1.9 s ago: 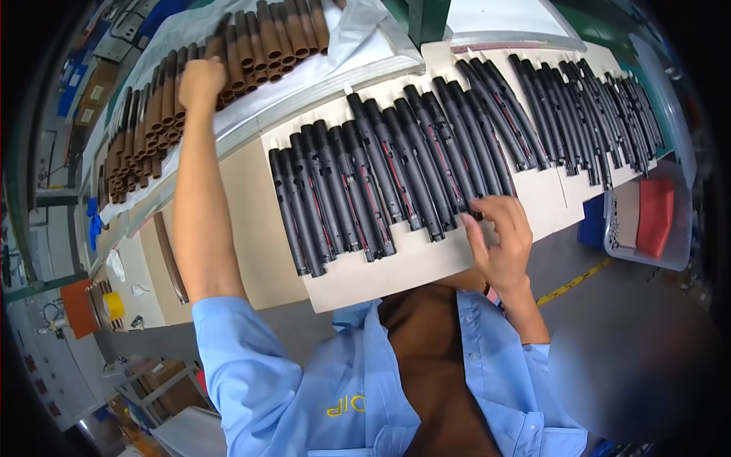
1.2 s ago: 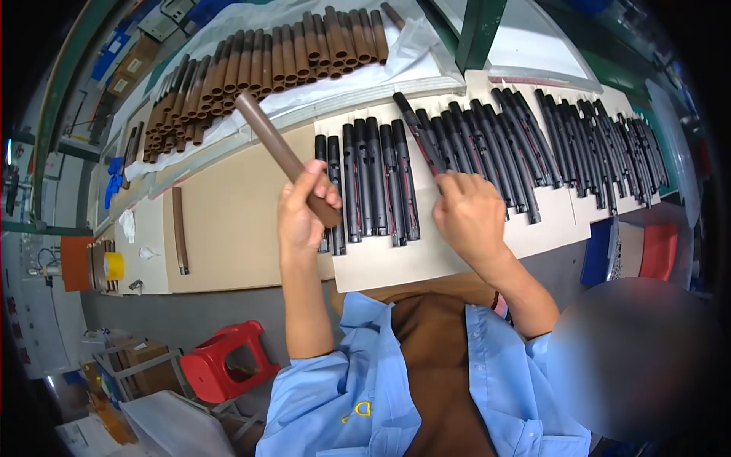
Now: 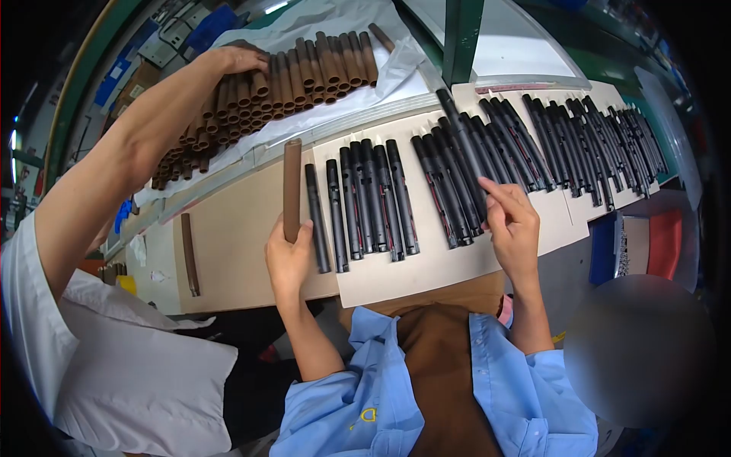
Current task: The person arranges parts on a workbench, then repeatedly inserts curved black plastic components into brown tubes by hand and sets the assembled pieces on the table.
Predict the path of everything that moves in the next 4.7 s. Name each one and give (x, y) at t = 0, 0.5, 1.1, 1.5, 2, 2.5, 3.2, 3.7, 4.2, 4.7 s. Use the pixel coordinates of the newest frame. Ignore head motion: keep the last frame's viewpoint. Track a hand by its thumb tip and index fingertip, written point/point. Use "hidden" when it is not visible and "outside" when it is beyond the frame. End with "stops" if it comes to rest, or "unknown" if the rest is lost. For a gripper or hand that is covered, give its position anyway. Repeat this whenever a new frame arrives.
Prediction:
brown tube: (292, 194) (311, 187) (302, 127) (299, 126) (297, 129) (216, 155) (221, 164) (234, 157) stops
black plastic component with white tip: (465, 145) (409, 135) (345, 129) (340, 125) (337, 131) (416, 106) (364, 210) (375, 197) (375, 204) (364, 211)
left hand: (308, 225)/(302, 224) (323, 214)/(317, 214) (333, 116)/(338, 113) (332, 117)/(326, 105) (333, 123)/(325, 108) (198, 142)/(212, 132) (209, 143)/(208, 141) (208, 140)/(218, 136) (206, 146)/(224, 139) (198, 146)/(226, 130)
right hand: (491, 204)/(478, 183) (453, 191)/(451, 169) (389, 181)/(403, 148) (400, 175)/(407, 158) (393, 188)/(406, 159) (485, 191)/(495, 167) (459, 259)/(472, 236) (463, 251)/(474, 226) (463, 257)/(475, 234) (447, 258)/(457, 237)

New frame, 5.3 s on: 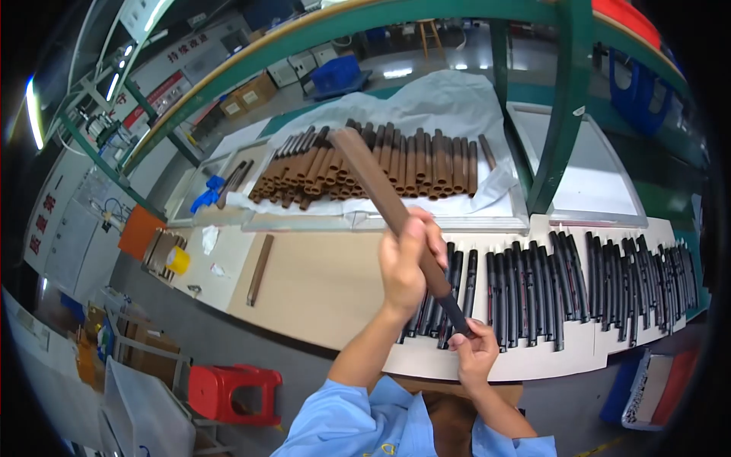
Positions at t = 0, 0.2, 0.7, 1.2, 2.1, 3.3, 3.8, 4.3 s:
brown tube: (391, 209) (482, 257) (495, 309) (485, 293) (407, 187) (408, 197) stops
black plastic component with white tip: (450, 306) hidden hidden hidden (423, 208) (422, 220) (421, 221) (419, 226)
left hand: (409, 224)/(428, 219) (496, 298)/(496, 279) (506, 336)/(503, 310) (499, 323)/(497, 304) (394, 162)/(408, 177) (395, 166)/(408, 185) (395, 168)/(408, 185) (393, 173)/(412, 188)
right hand: (455, 338)/(468, 322) (465, 332)/(480, 319) (472, 332)/(483, 321) (469, 330)/(480, 323) (422, 217)/(427, 190) (420, 231)/(433, 216) (421, 232)/(433, 218) (417, 240)/(430, 219)

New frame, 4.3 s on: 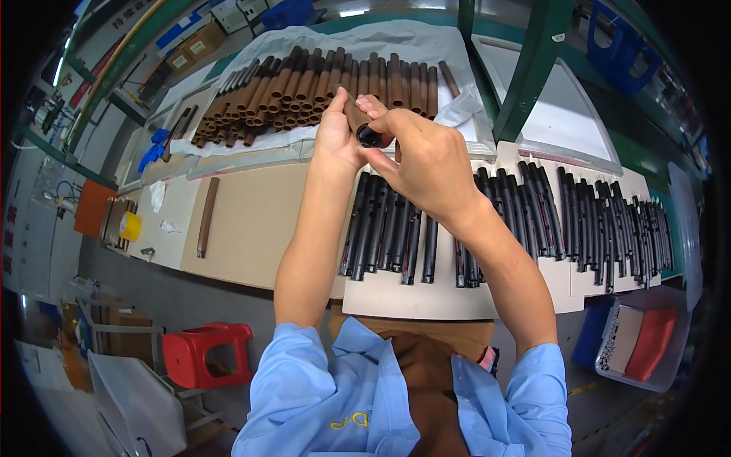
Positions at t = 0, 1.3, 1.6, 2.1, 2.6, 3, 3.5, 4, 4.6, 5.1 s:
brown tube: (358, 118) (241, 231) stops
brown tube: hidden hidden (400, 75) (317, 194) (343, 184) (363, 151) (351, 150) (346, 154) (284, 157) (253, 138)
black plastic component with white tip: (443, 198) (443, 198) (443, 198) (436, 213) (467, 213) (410, 160) (405, 162) (395, 158) (449, 137) (392, 209)
left hand: (340, 88)/(361, 101) (414, 79)/(392, 77) (403, 81)/(392, 89) (331, 205)/(350, 204) (382, 208)/(387, 196) (407, 164)/(410, 151) (390, 155)/(395, 141) (384, 156)/(385, 142) (295, 139)/(318, 131) (240, 115)/(244, 120)
right hand: (367, 154)/(381, 127) (445, 260)/(453, 251) (435, 270)/(446, 252) (426, 276)/(428, 257) (471, 249)/(480, 234) (446, 232)/(459, 217) (437, 229)/(459, 204) (424, 224)/(446, 202) (478, 216)/(491, 203) (469, 292)/(488, 271)

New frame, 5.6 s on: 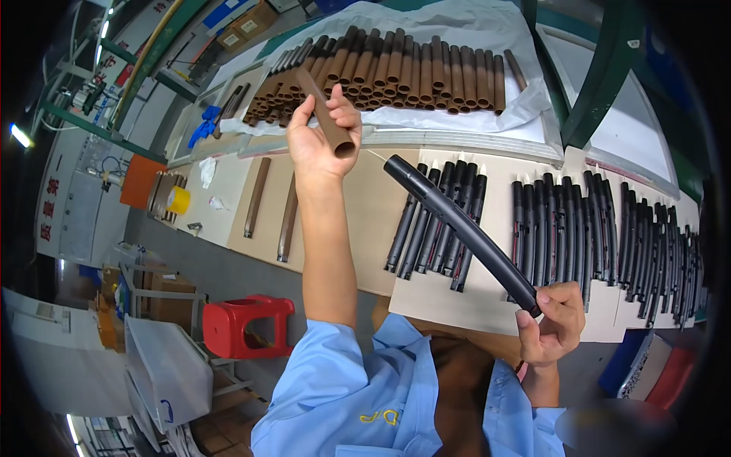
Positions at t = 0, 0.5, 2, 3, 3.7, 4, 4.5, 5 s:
brown tube: (326, 113) (328, 127) (333, 118) (593, 281) (517, 239) (507, 220) (451, 136) (417, 85)
black plastic component with white tip: (466, 231) (447, 231) (447, 233) hidden hidden hidden (472, 231) (430, 105)
left hand: (310, 91)/(337, 90) (310, 106)/(329, 101) (296, 94)/(333, 90) (567, 296)/(568, 239) (524, 276)/(524, 221) (517, 265)/(516, 217) (435, 116)/(460, 126) (402, 58)/(424, 71)
right hand: (517, 312)/(539, 298) (502, 313)/(524, 300) (499, 315)/(519, 299) (497, 255)/(509, 250) (488, 255)/(500, 249) (486, 255)/(500, 251) (462, 238)/(488, 224) (433, 127)/(450, 89)

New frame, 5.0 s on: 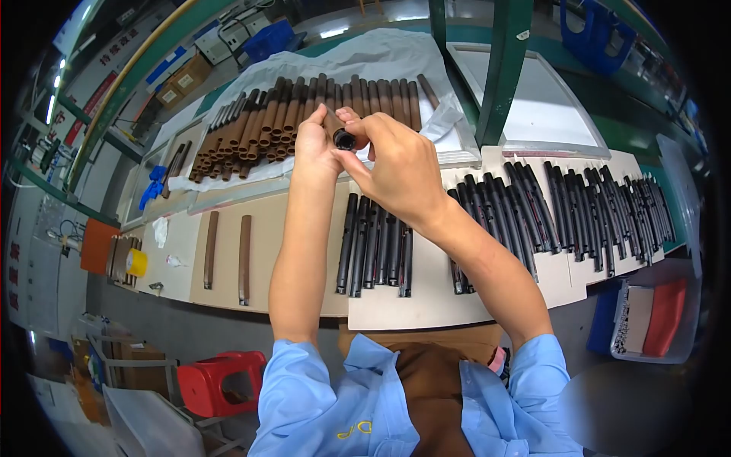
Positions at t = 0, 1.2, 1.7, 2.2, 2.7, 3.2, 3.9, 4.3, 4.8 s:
brown tube: (332, 125) (338, 130) (340, 137) (265, 233) (250, 254) stops
brown tube: hidden hidden hidden hidden hidden hidden (392, 95) (305, 189) (360, 218)
black plastic component with white tip: (449, 234) (449, 234) (449, 234) (449, 234) (449, 234) (449, 234) (449, 234) (454, 230) (426, 222)
left hand: (321, 104)/(339, 112) (323, 112)/(341, 121) (322, 118)/(342, 127) (272, 235)/(269, 236) (231, 242)/(224, 247) (407, 110)/(392, 108) (397, 107)/(391, 109) (317, 209)/(325, 198) (406, 231)/(407, 216)
right hand: (346, 156)/(355, 123) (348, 157)/(363, 137) (350, 165)/(360, 134) (490, 260)/(498, 231) (479, 274)/(487, 257) (446, 287)/(452, 268) (457, 292)/(457, 271) (471, 270)/(472, 256) (477, 275)/(481, 265)

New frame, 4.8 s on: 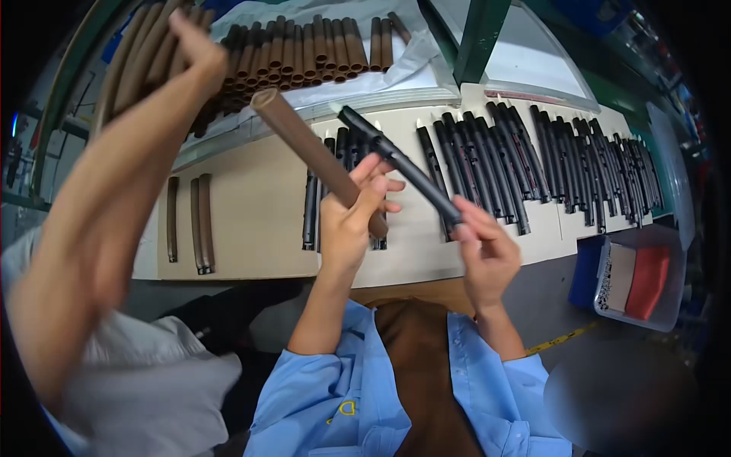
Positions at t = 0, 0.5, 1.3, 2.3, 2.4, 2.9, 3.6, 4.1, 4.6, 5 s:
brown tube: (320, 162) (354, 145) (350, 145) (319, 79) (313, 81) (301, 101) (302, 87) (296, 84) (395, 104) (425, 138)
black plastic component with white tip: (401, 165) (399, 155) (391, 152) (470, 177) (453, 185) (428, 192) (422, 192) (423, 190) hidden hidden
left hand: (377, 175)/(377, 157) (386, 132)/(397, 129) (388, 135)/(391, 127) (302, 55)/(326, 56) (298, 58)/(312, 60) (292, 77)/(292, 79) (293, 66)/(313, 69) (301, 65)/(317, 68) (445, 158)/(428, 134) (451, 171)/(440, 155)
right hand: (464, 226)/(469, 214) (431, 223)/(461, 195) (438, 207)/(459, 183) (528, 254)/(542, 235) (521, 262)/(538, 240) (504, 265)/(524, 240) (491, 259)/(512, 241) (486, 252)/(505, 235) (415, 201)/(437, 190) (419, 197)/(434, 189)

